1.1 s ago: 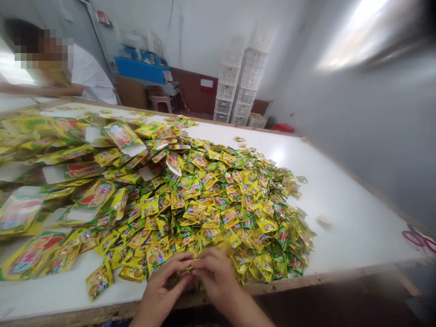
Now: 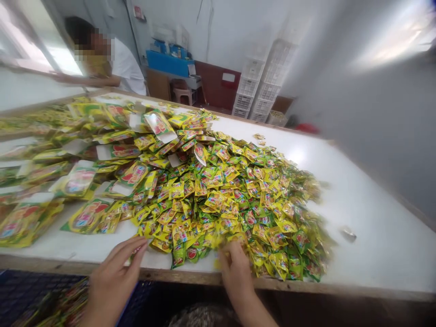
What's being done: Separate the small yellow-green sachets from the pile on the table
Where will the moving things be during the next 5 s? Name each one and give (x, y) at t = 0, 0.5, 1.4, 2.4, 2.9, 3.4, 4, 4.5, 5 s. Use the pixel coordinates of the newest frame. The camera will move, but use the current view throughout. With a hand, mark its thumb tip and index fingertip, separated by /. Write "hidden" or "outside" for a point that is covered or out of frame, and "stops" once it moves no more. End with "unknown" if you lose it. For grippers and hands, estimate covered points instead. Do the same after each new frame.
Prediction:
yellow-green snack box: (132, 177) (132, 177) (132, 177) (132, 175) (209, 250) (213, 252) (209, 252) (211, 259) (211, 255)
bunch of small yellow-green sachets: (223, 247) (228, 248) (227, 251) (213, 270) (230, 228) (219, 247) hidden hidden hidden
left hand: (143, 248)/(144, 243) (189, 238)/(193, 237) (222, 249)/(222, 243) (136, 183)/(122, 176) (214, 249)/(213, 238) (220, 256)/(222, 240) (215, 254)/(217, 242) (209, 250)/(215, 239) (209, 242)/(211, 234)
right hand: (225, 252)/(224, 255) (236, 263)/(224, 263) (230, 252)/(231, 240) (223, 276)/(213, 270) (229, 235)/(229, 227) (223, 258)/(219, 250) (214, 251)/(212, 252) (219, 249)/(214, 246) (213, 242)/(214, 239)

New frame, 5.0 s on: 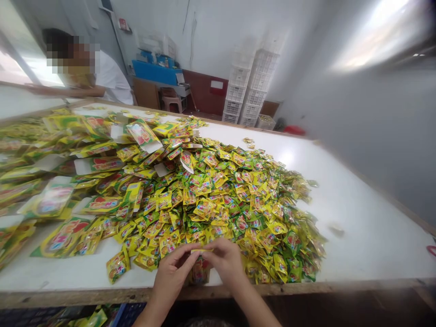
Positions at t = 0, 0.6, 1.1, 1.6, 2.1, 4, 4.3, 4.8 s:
yellow-green snack box: (65, 235) (65, 235) (65, 235) (65, 235) (65, 235) (89, 238) (193, 251) (210, 261)
bunch of small yellow-green sachets: hidden hidden (240, 216) (203, 211) (201, 213) (200, 257) (208, 235) (212, 243)
left hand: (197, 253)/(200, 245) (201, 279)/(213, 264) unknown
right hand: (202, 253)/(203, 249) (242, 226)/(233, 222) (245, 224)/(242, 224) (205, 207)/(214, 211) (207, 208)/(213, 214) (194, 248)/(195, 246) (207, 232)/(206, 236) (213, 247)/(213, 248)

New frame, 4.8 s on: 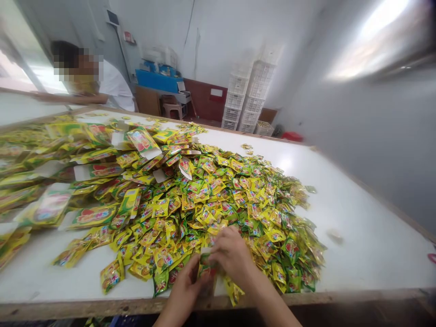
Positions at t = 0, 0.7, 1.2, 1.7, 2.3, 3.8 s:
yellow-green snack box: (207, 270) (207, 271) (212, 273) (205, 280) (207, 278) hidden
left hand: (213, 273)/(212, 259) (213, 274)/(212, 254) (213, 275)/(215, 260) (204, 266)/(208, 266) (205, 267)/(208, 266) (63, 275)/(65, 270)
right hand: (211, 255)/(211, 257) (209, 275)/(207, 266) (220, 257)/(218, 255) (214, 263)/(209, 264) (214, 268)/(213, 265) (207, 222)/(199, 219)

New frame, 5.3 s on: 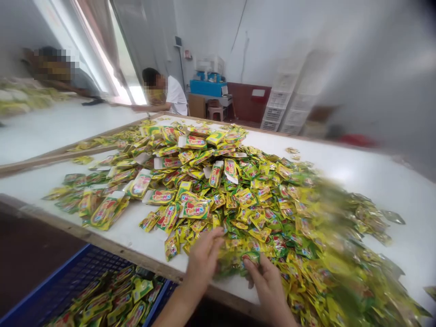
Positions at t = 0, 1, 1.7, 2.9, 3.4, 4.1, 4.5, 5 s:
yellow-green snack box: (194, 210) (253, 273) (251, 272) (253, 276) (254, 277) (254, 270) (256, 275) hidden
bunch of small yellow-green sachets: (248, 262) (259, 256) hidden hidden hidden hidden hidden hidden
left hand: (220, 238)/(218, 230) (249, 268)/(257, 271) (255, 277)/(256, 263) (248, 263)/(250, 254) (250, 268)/(254, 263) (248, 273)/(254, 257) (250, 276)/(258, 269) unknown
right hand: (246, 259)/(247, 265) (264, 264)/(263, 268) (249, 279)/(250, 270) (263, 267)/(255, 258) (260, 267)/(258, 261) (260, 266)/(260, 266) (265, 277)/(259, 274) (334, 272)/(335, 267)

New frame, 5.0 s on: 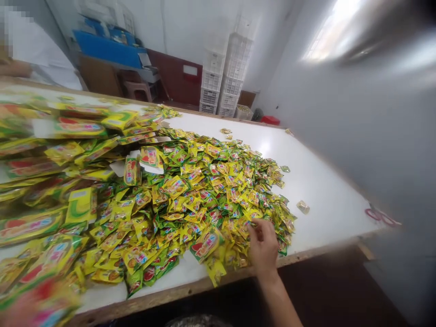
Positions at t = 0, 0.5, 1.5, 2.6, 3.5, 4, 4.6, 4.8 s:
yellow-green snack box: (206, 243) (206, 243) hidden hidden (177, 262) (173, 263) (170, 268) (171, 264)
bunch of small yellow-green sachets: (251, 223) (248, 225) (173, 253) (214, 243) (183, 255) hidden hidden hidden
right hand: (249, 227)/(250, 223) (246, 224)/(249, 220) (176, 258)/(174, 243) (209, 242)/(211, 242) (190, 260)/(179, 259) (178, 262)/(168, 260) (170, 264)/(162, 260) (169, 266)/(165, 270)

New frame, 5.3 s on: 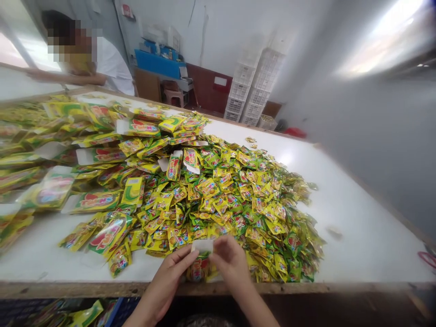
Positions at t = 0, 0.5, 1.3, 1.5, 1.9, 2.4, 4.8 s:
left hand: (198, 250)/(205, 243) (196, 248)/(202, 243) (199, 250)/(200, 241) (199, 256)/(201, 252) (197, 254)/(201, 245) (196, 263)/(200, 248) (167, 273)/(169, 267)
right hand: (209, 257)/(213, 249) (217, 250)/(215, 241) (205, 250)/(205, 246) (204, 257)/(206, 250) (204, 254)/(206, 251) (205, 262)/(205, 256) (238, 242)/(232, 237)

